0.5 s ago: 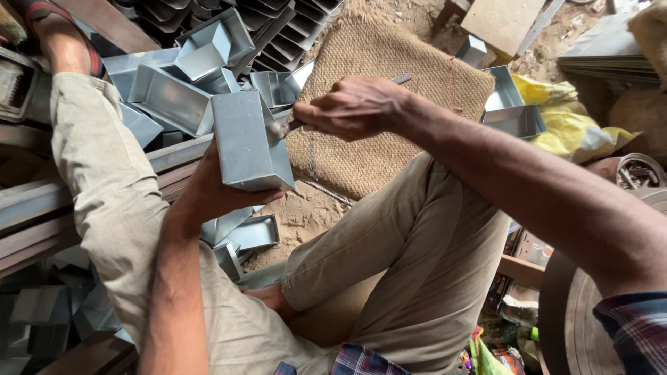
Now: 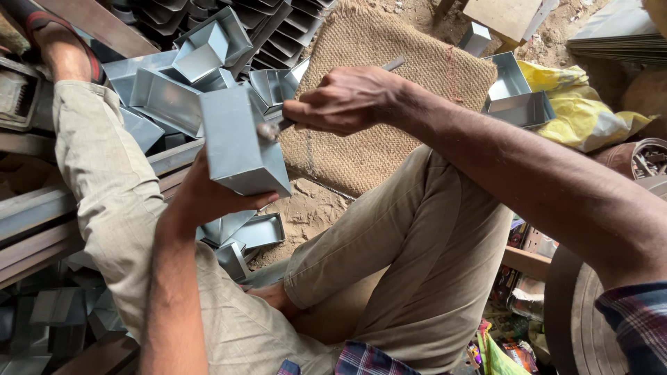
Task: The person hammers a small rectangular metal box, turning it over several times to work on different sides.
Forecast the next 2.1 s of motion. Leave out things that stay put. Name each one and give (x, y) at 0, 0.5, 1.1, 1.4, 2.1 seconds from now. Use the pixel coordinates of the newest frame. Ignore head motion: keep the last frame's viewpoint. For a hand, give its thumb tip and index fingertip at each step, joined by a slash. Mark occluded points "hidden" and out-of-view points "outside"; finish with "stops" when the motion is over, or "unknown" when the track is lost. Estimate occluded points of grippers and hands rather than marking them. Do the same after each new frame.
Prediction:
small rectangular metal box: (242, 142) (243, 126) (233, 126) (209, 123) (202, 118)
small metal hammer: (310, 109) (321, 95) (336, 66) (346, 67) (338, 67)
left hand: (276, 202)/(262, 137) (276, 194)/(248, 121) (250, 160)/(250, 113) (216, 129)/(235, 124) (205, 129)/(248, 121)
right hand: (299, 126)/(309, 115) (317, 112)/(322, 103) (337, 80)/(345, 71) (345, 77)/(356, 75) (337, 76)/(350, 75)

